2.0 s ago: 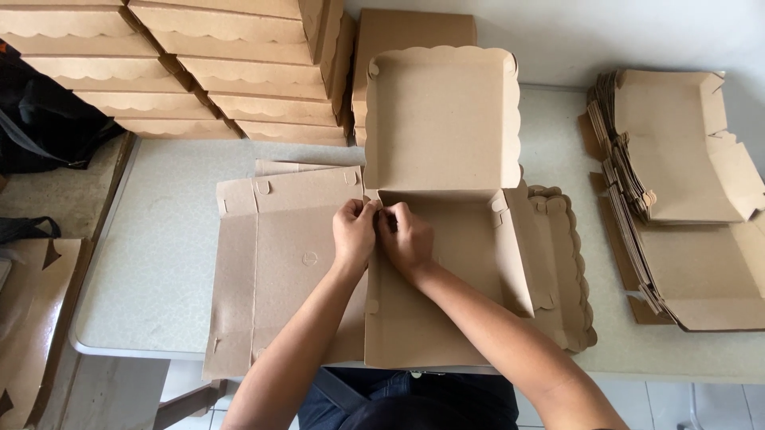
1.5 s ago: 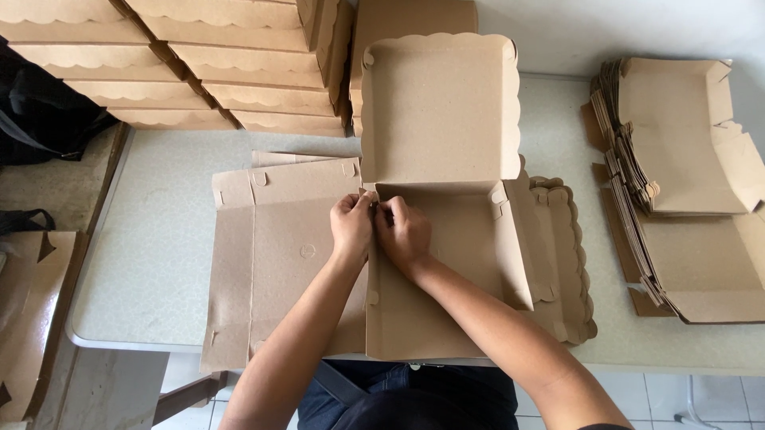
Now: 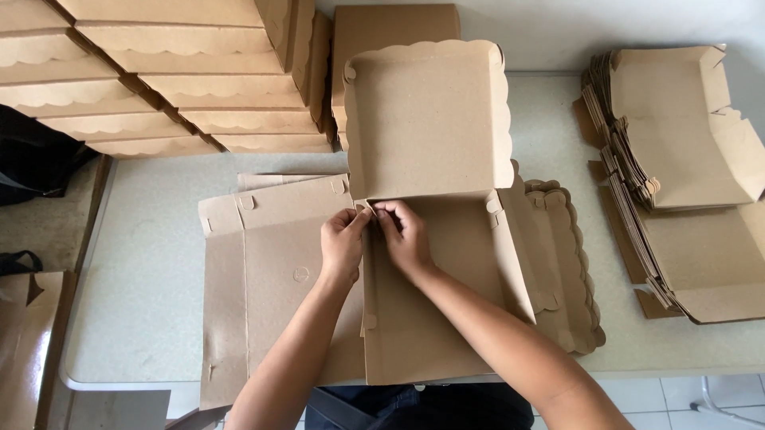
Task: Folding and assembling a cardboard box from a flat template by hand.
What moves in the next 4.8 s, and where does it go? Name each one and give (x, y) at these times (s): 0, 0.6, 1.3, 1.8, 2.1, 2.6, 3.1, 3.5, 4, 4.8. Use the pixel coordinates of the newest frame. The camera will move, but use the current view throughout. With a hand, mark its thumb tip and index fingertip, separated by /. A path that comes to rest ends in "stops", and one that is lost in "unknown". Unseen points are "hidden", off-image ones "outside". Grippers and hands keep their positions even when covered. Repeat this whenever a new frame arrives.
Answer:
brown cardboard box with scalloped lid: (434, 210) (435, 211) (432, 210) (432, 210) (419, 195) (404, 162) (404, 156) (402, 158) (402, 152) (392, 152)
left hand: (367, 213)/(369, 222) (366, 215)/(365, 226) (361, 221)/(359, 227) (361, 221)/(356, 228) (348, 206)/(344, 213) (333, 162)/(329, 169) (369, 182)/(344, 152) (466, 306)/(460, 296) (446, 286)/(444, 287) (433, 238)/(425, 257)
right hand: (378, 212)/(375, 209) (382, 212)/(382, 206) (368, 221)/(367, 212) (373, 227)/(369, 218) (409, 240)/(404, 212) (468, 263)/(504, 228) (496, 271)/(491, 219) (486, 245)/(494, 212) (477, 230)/(481, 205) (454, 247)/(463, 207)

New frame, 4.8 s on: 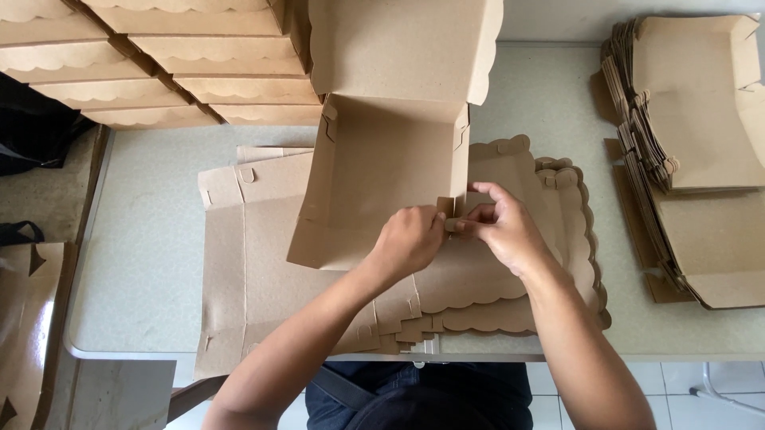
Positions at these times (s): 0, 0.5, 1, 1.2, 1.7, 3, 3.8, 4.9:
left hand: (436, 217)/(427, 237) (439, 211)/(437, 228) (438, 213)/(439, 230) (443, 212)/(436, 234) (432, 207)/(435, 224) (436, 203)/(441, 221) (427, 230)/(429, 233) (316, 193)/(321, 192)
right hand: (457, 226)/(468, 185) (457, 224)/(466, 185) (454, 221)/(463, 187) (456, 222)/(465, 187) (450, 224)/(461, 191) (446, 213)/(455, 181) (435, 220)/(462, 176) (452, 213)/(453, 189)

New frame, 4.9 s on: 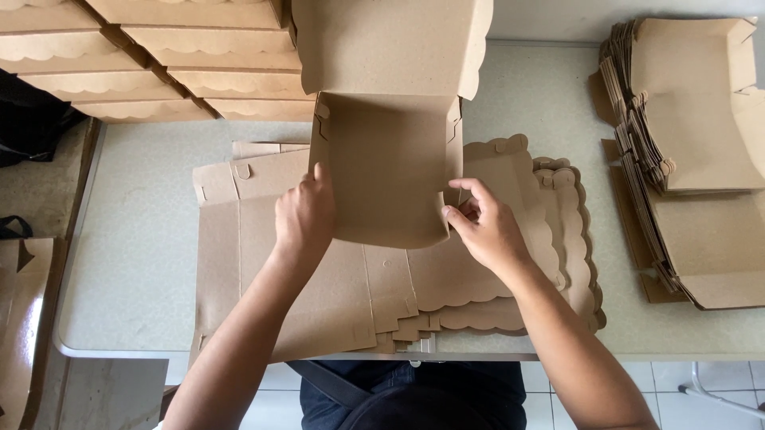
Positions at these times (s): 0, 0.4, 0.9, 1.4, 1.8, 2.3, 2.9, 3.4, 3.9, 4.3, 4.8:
left hand: (313, 190)/(318, 188) (449, 235)/(434, 223) (444, 223)/(440, 221) (446, 223)/(440, 220) (443, 224)/(437, 221) (440, 226)/(433, 224) (429, 222)/(431, 222) (435, 219)/(436, 222) (436, 225)/(438, 222) stops
right hand: (450, 211)/(452, 187) (447, 209)/(452, 187) (460, 218)/(472, 175) (454, 215)/(467, 175) (449, 214)/(463, 175) (445, 214)/(453, 173) (441, 217)/(452, 177) (443, 217)/(453, 180) (445, 217)/(456, 181) (444, 222)/(453, 185) (446, 219)/(446, 188)

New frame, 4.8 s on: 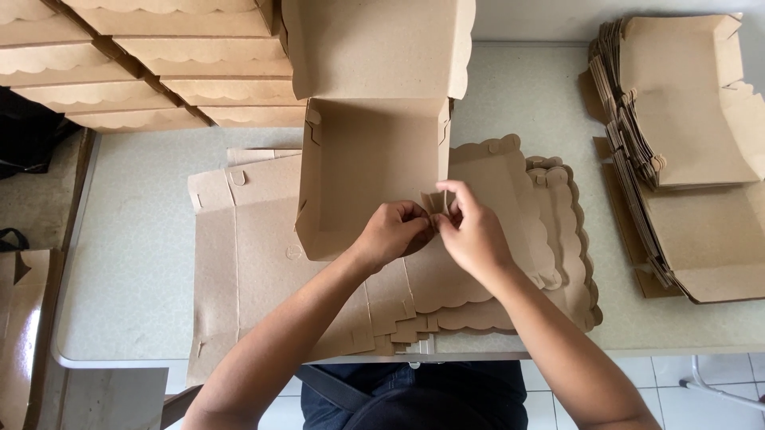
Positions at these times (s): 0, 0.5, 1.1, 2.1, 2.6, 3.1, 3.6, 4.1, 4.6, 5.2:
brown cardboard box with scalloped lid: (375, 124) (376, 123) (377, 123) (378, 124) (395, 122) (401, 125) (423, 123) (427, 123) stops
left hand: (428, 227)/(431, 227) (429, 220)/(430, 229) (435, 217)/(431, 227) (428, 229)/(433, 219) (379, 183)/(374, 177) (339, 191)/(332, 162) (368, 206)/(364, 211) (370, 236)/(369, 248) (388, 229)/(378, 246) (387, 221)/(384, 230)
right hand: (441, 220)/(440, 189) (434, 223)/(442, 188) (439, 219)/(442, 189) (442, 228)/(435, 185) (490, 201)/(480, 170) (463, 200)/(476, 174) (394, 238)/(403, 239) (394, 245)/(399, 236) (393, 236)/(402, 234) (386, 231)/(389, 218)

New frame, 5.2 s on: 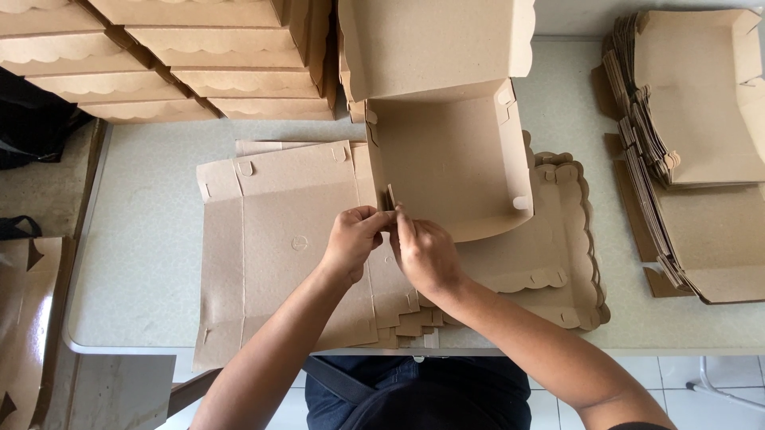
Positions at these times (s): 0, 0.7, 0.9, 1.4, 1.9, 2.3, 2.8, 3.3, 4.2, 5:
brown cardboard box with scalloped lid: (441, 115) (441, 115) (440, 116) (438, 121) (438, 121) (435, 120) (428, 125) (419, 129) (424, 129) (424, 194)
left hand: (394, 215)/(391, 224) (391, 222)/(387, 228) (390, 224)/(389, 231) (381, 226)/(382, 230) (371, 230)/(370, 231) (353, 226)/(352, 229) (346, 232)/(346, 237) (365, 124)/(342, 108) (341, 101)/(343, 78) (337, 153)/(355, 126)
right hand: (393, 224)/(397, 212) (396, 222)/(396, 223) (396, 222)/(399, 230) (388, 231)/(388, 234) (386, 218)/(394, 217) (471, 193)/(507, 207) (492, 227)/(507, 242) (506, 96)/(532, 80) (503, 97)/(505, 60) (515, 162)/(493, 114)

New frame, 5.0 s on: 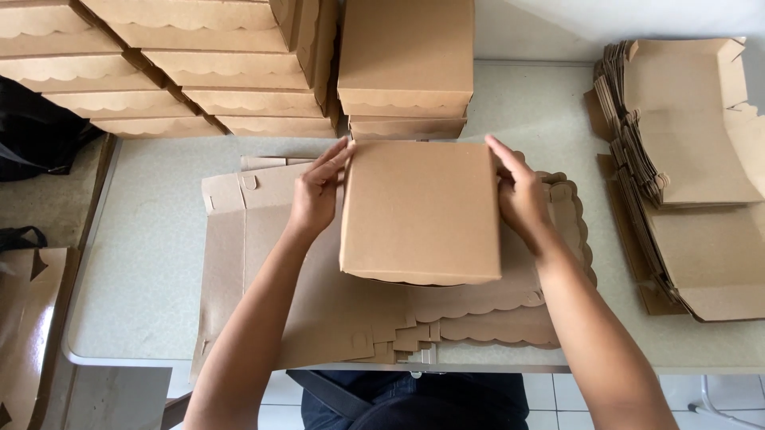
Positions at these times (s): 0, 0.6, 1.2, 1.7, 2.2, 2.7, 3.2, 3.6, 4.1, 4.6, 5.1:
brown cardboard box with scalloped lid: (421, 211) (422, 197) (413, 198) (410, 172) (410, 180) (413, 172) stops
left hand: (337, 171)/(355, 146) (348, 182)/(357, 163) (355, 203)/(352, 220) (346, 201)/(349, 192) (354, 225)/(350, 218) (366, 238)/(345, 167) (347, 191)/(330, 159) (361, 203)/(304, 152) (382, 204)/(329, 155) (361, 199)/(343, 165) (327, 180)/(340, 169)
right hand: (508, 182)/(486, 136) (512, 181)/(521, 155) (470, 219)/(488, 178) (477, 223)/(482, 172) (478, 236)/(485, 183) (463, 235)/(475, 175) (484, 199)/(497, 163) (474, 205)/(492, 155) (468, 201)/(501, 146) (470, 237)/(494, 158) (465, 234)/(491, 175)

